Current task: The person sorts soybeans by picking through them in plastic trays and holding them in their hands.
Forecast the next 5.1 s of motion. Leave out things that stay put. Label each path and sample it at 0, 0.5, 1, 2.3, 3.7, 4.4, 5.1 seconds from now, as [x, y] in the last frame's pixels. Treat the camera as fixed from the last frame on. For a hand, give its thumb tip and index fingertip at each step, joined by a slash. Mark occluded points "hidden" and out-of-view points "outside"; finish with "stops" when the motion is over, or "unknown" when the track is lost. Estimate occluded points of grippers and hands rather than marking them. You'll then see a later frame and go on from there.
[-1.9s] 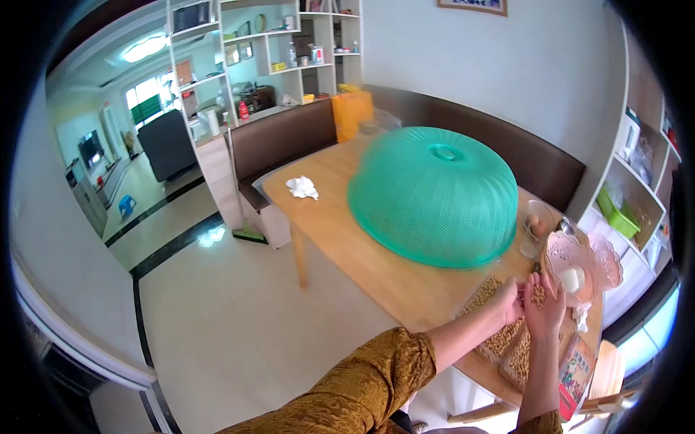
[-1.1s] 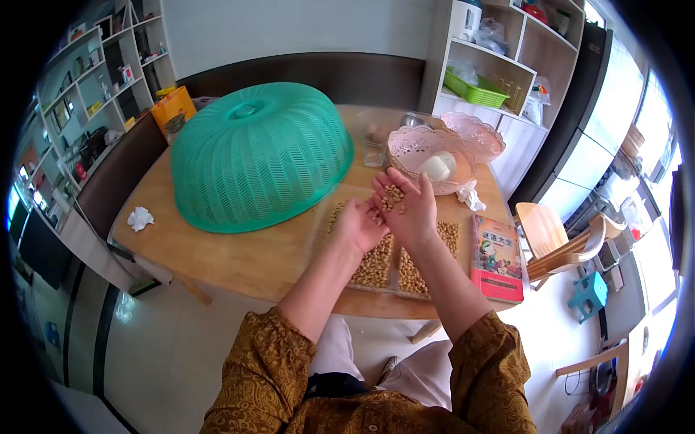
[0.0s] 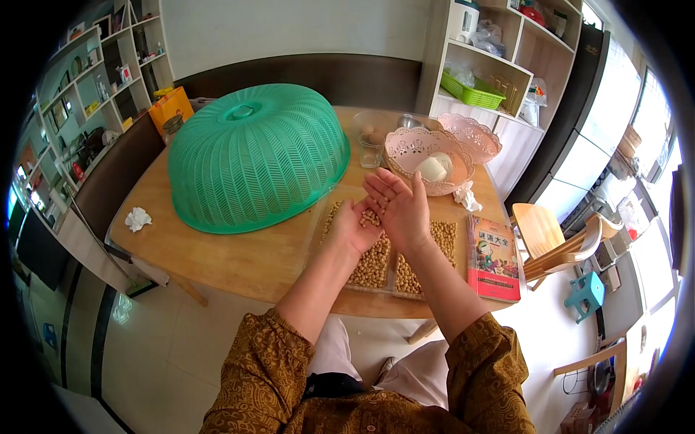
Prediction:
left hand: [350, 200]/[374, 195] [344, 196]/[373, 192] [334, 182]/[375, 181] [352, 187]/[384, 187] [351, 196]/[381, 190] stops
right hand: [418, 172]/[379, 172] [408, 173]/[366, 171] [416, 187]/[403, 186] [454, 212]/[447, 214] [412, 171]/[383, 173] stops

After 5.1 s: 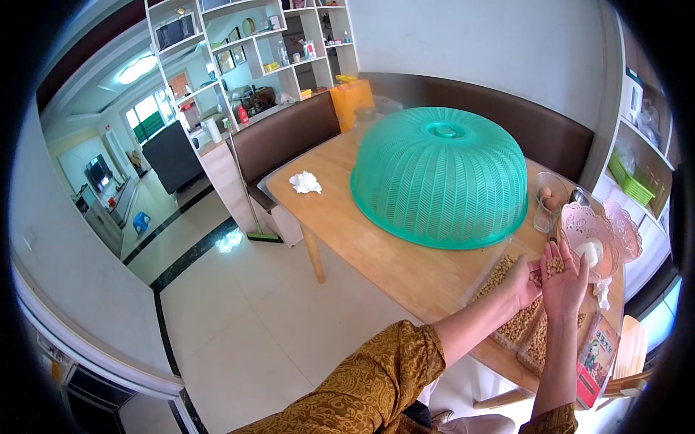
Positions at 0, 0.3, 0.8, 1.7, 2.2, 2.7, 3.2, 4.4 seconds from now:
handful of soybeans: [554, 267] [552, 268] [548, 269] [543, 271] [532, 275] [531, 275] hidden hidden
left hand: [526, 254]/[549, 257] [526, 254]/[548, 257] [533, 256]/[545, 256] [522, 254]/[544, 259] [523, 253]/[542, 257] [517, 250]/[540, 253] [527, 229]/[554, 239] [534, 235]/[554, 255]
right hand: [585, 253]/[562, 242] [585, 253]/[562, 241] [590, 256]/[563, 240] [589, 251]/[565, 236] [588, 249]/[561, 234] [590, 251]/[562, 233] [595, 255]/[572, 236] [560, 321]/[554, 328]

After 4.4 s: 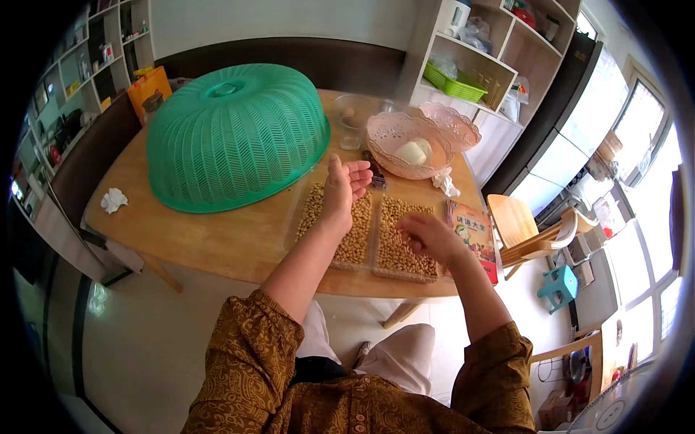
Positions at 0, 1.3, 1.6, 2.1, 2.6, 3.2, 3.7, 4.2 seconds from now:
handful of soybeans: hidden [365, 181] [364, 184] [355, 193] [347, 188] hidden hidden hidden
left hand: [333, 154]/[367, 166] [347, 172]/[357, 169] [337, 178]/[359, 176] [336, 176]/[362, 171] [320, 164]/[358, 161] [339, 152]/[369, 159] [342, 153]/[373, 165] [332, 159]/[368, 170]
right hand: [402, 224]/[400, 233] [385, 152]/[358, 164] [404, 149]/[370, 150] [407, 147]/[364, 145] [418, 150]/[382, 139] [399, 189]/[395, 188] [389, 253]/[390, 241] [433, 195]/[422, 196]

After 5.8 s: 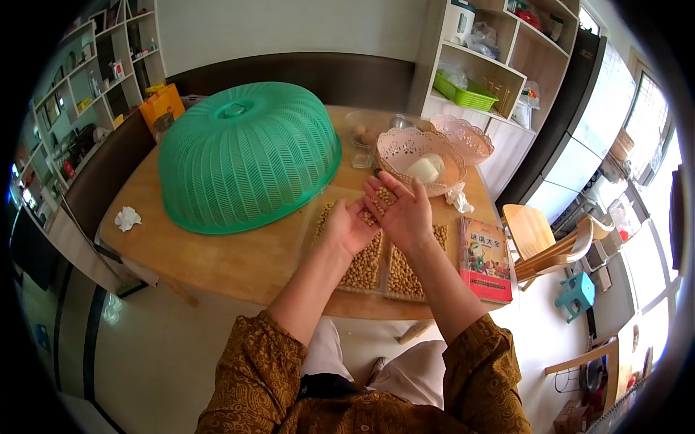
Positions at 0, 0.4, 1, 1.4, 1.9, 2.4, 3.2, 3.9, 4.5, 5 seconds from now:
handful of soybeans: [381, 201] [376, 202] [370, 210] [367, 216] [366, 217] [365, 218] hidden hidden hidden hidden
left hand: [344, 198]/[374, 195] [344, 198]/[373, 193] [341, 199]/[374, 194] [345, 200]/[376, 194] [345, 199]/[372, 195] [339, 199]/[370, 194] [331, 176]/[365, 176] [372, 208]/[369, 203] [354, 271]/[351, 267] [359, 269]/[355, 259]
right hand: [417, 177]/[383, 175] [402, 184]/[378, 176] [383, 203]/[373, 177] [385, 199]/[378, 174] [378, 198]/[367, 180] [384, 186]/[354, 185] [422, 174]/[395, 168] [421, 176]/[399, 172] [403, 180]/[390, 181] [434, 247]/[429, 237]

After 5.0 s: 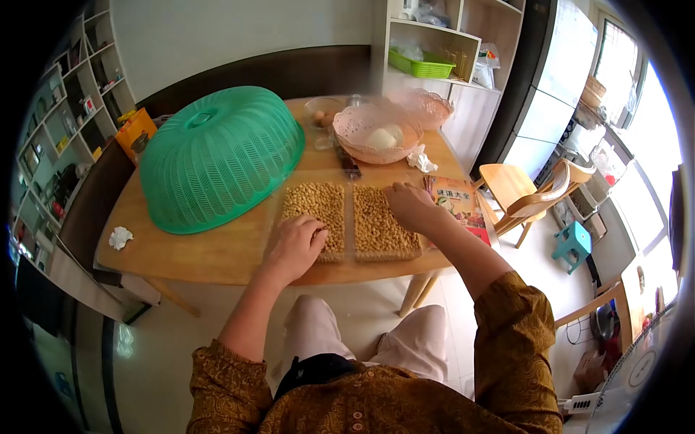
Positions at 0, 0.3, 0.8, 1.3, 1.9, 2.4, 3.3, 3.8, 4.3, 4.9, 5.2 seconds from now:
left hand: [323, 233]/[320, 226] [324, 232]/[321, 226] [324, 232]/[322, 225] [327, 231]/[325, 224] [326, 231]/[326, 225] [325, 231]/[326, 225] [327, 232]/[322, 227] [328, 168]/[342, 171] [317, 179]/[332, 177] stops
right hand: [399, 206]/[393, 198] [391, 210]/[381, 203] [375, 196]/[372, 187] [376, 210]/[364, 215] [397, 212]/[395, 211] [370, 197]/[370, 196] [363, 216]/[366, 209] [364, 215]/[367, 211] [403, 157]/[400, 164] [348, 154]/[338, 156] [351, 154]/[337, 157]

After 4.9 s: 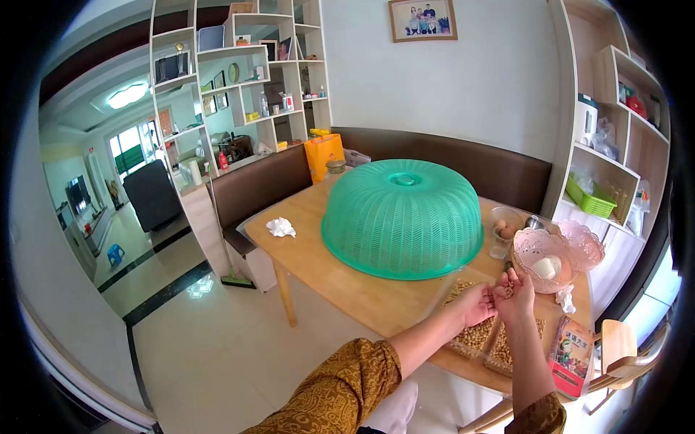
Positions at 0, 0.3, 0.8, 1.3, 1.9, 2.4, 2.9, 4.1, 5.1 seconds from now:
handful of soybeans: [508, 289] [507, 289] [498, 288] [485, 299] stops
handful of soybeans: hidden hidden hidden hidden hidden hidden [538, 319] [505, 288] [493, 299]
right hand: [520, 272]/[513, 271] [522, 273]/[511, 271] [518, 271]/[505, 269] [514, 267]/[492, 270] [525, 305]/[528, 296] [507, 351]/[512, 339] [543, 306]/[536, 305] [534, 272]/[511, 271] [534, 270]/[505, 267]

